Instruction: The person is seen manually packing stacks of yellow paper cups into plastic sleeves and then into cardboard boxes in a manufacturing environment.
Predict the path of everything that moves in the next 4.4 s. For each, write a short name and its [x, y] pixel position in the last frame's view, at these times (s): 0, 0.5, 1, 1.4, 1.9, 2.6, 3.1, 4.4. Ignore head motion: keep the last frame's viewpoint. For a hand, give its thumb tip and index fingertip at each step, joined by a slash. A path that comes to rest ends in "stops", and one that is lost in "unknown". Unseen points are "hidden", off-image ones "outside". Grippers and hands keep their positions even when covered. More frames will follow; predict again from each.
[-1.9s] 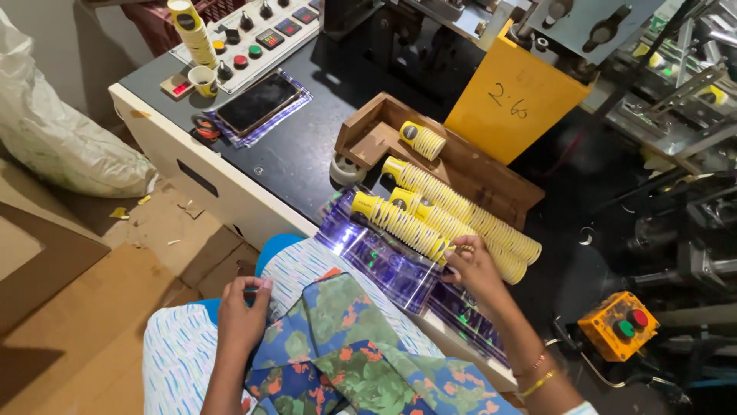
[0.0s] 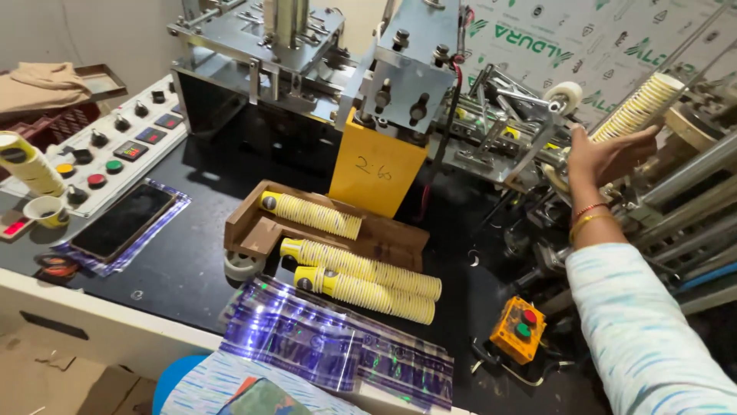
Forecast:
long stack of yellow paper cups: [313, 216] [313, 216] [313, 216] [313, 216] [316, 224] [309, 226] [290, 236] [290, 236]
stack of yellow paper cups: [631, 112] [579, 144] [525, 178] [391, 244] [384, 242] [378, 243] [386, 249] [371, 272]
clear plastic sleeve with purple print: [294, 337] [294, 337] [294, 337] [294, 337] [294, 337] [294, 337] [294, 337] [319, 340]
right hand: [580, 130]/[665, 124] [584, 135]/[629, 129] [509, 208]/[517, 209] [394, 245]/[384, 250] [413, 250]/[412, 243] [372, 253]/[375, 230] [373, 267]/[376, 254] [353, 276]/[349, 269]

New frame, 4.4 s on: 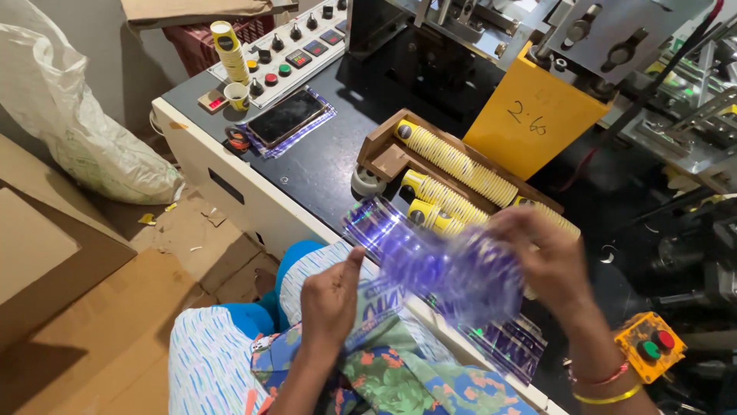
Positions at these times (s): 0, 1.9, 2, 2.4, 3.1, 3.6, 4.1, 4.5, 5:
clear plastic sleeve with purple print: [443, 274] hidden [636, 246] [524, 233] [431, 297] [430, 314] [433, 309] [431, 309] [414, 309]
left hand: [362, 255]/[344, 296] [368, 248]/[360, 237] [411, 258]/[387, 222] [466, 346]/[467, 316] [428, 312]/[414, 316] [411, 309]/[407, 317] [408, 309]/[407, 292] [411, 306]/[391, 325] [403, 301]/[378, 313]

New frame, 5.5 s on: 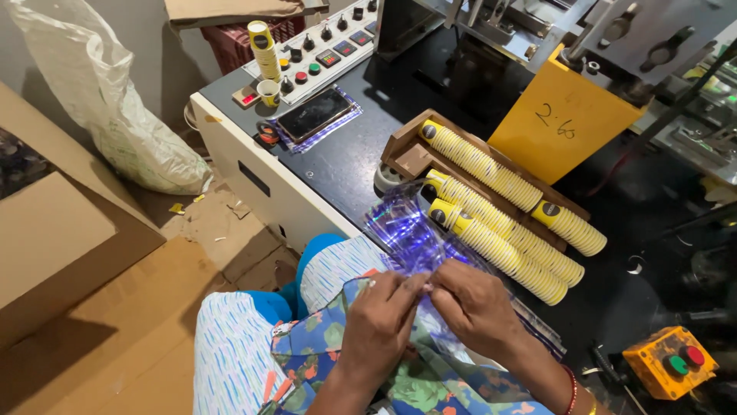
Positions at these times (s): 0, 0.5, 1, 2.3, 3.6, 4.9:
long stack of yellow paper cups: [481, 166] [481, 166] [482, 161] [337, 317] [327, 336] [439, 319]
clear plastic sleeve with purple print: [430, 305] [360, 267] [245, 278] [276, 237] [319, 314] [422, 303]
left hand: [412, 297]/[416, 269] [273, 254]/[285, 251] [166, 268]/[184, 267] [266, 196]/[269, 196] [382, 380]/[380, 375] [241, 298]/[257, 278]
right hand: [434, 291]/[437, 289] [449, 265]/[454, 257] [514, 206]/[530, 177] [360, 277]/[330, 225] [405, 383]/[393, 346] [309, 311]/[302, 295]

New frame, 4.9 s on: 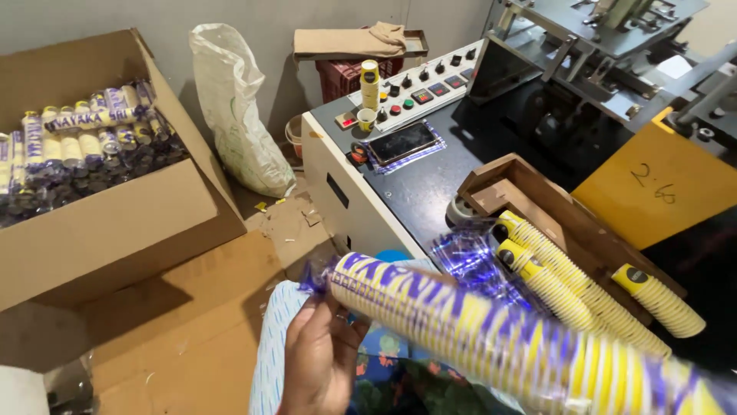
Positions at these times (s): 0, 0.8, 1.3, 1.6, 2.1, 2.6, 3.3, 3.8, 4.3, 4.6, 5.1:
long stack of yellow paper cups: [518, 340] [401, 351] [391, 357] [326, 305] outside hidden hidden hidden hidden hidden hidden
long stack of yellow paper cups: [553, 290] [553, 290] [553, 290] [553, 290] [553, 290] [553, 290] [582, 291] [657, 261] [592, 222] [590, 220] [567, 213]
clear plastic sleeve with purple print: [495, 329] [393, 340] [391, 351] [325, 299] outside hidden hidden hidden hidden hidden hidden
left hand: [333, 284]/[347, 271] [393, 337]/[382, 308] [403, 378]/[413, 352] [317, 320]/[310, 290] [214, 241]/[206, 239] [366, 287]/[362, 281] [493, 264]/[491, 250] [562, 240]/[564, 221] [461, 261]/[450, 237] [463, 265]/[450, 241] [462, 269]/[457, 253]
right hand: [387, 311]/[380, 296] [433, 292]/[419, 284] [434, 280]/[440, 270] [517, 260]/[523, 257] [581, 276]/[584, 277] [674, 322]/[714, 334] [628, 371]/[652, 369] [695, 338]/[725, 332] [642, 273]/[656, 269] [623, 272]/[645, 260] [621, 276]/[636, 259]

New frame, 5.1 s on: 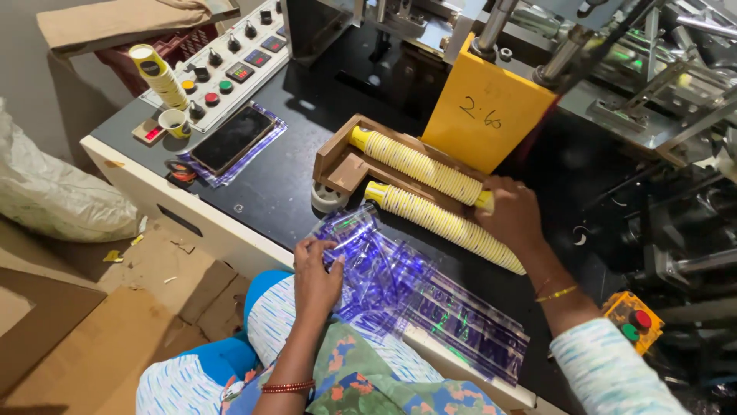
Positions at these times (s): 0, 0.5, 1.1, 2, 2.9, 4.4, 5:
clear plastic sleeve with purple print: [371, 271] [376, 269] [376, 292] [459, 243] [376, 345] [362, 342] [365, 345]
left hand: [342, 260]/[332, 245] [337, 269]/[339, 234] [382, 285]/[347, 229] [301, 296]/[310, 298] [355, 332]/[358, 334] [367, 336]/[335, 354] [354, 331]/[353, 302]
right hand: [480, 206]/[487, 186] [486, 192]/[483, 187] [399, 249]/[387, 233] [619, 159]/[617, 163] [373, 319]/[372, 307] [364, 310]/[366, 311] [372, 310]/[377, 306]

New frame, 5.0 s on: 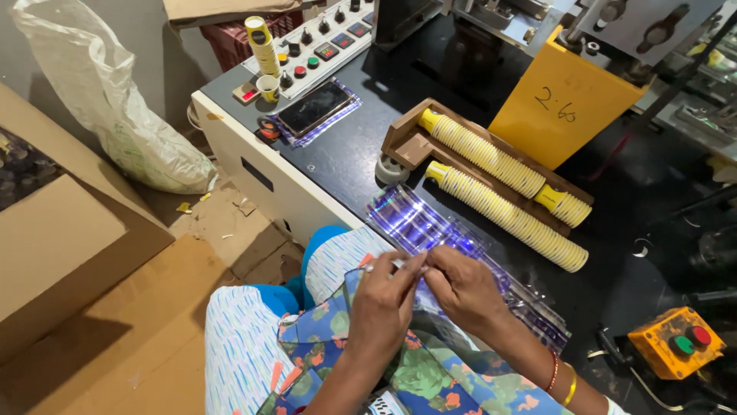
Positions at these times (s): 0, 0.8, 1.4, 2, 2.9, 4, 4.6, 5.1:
long stack of yellow paper cups: [483, 153] [480, 157] [476, 152] [363, 285] [292, 329] [289, 332] stops
clear plastic sleeve with purple print: [426, 288] [323, 248] [317, 262] [281, 251] [206, 329] [203, 335] [203, 339] [194, 341]
left hand: [413, 281]/[417, 253] [243, 261]/[251, 252] [261, 261]/[269, 255] [257, 226]/[273, 215] [163, 301]/[196, 265] [166, 305]/[191, 290] [162, 306]/[196, 279] [157, 309]/[180, 301]
right hand: [429, 269]/[432, 268] [539, 192]/[543, 190] [500, 120]/[461, 124] [338, 241]/[313, 212] outside/[398, 408] outside/[368, 405] outside/[354, 398] [370, 408]/[336, 384]

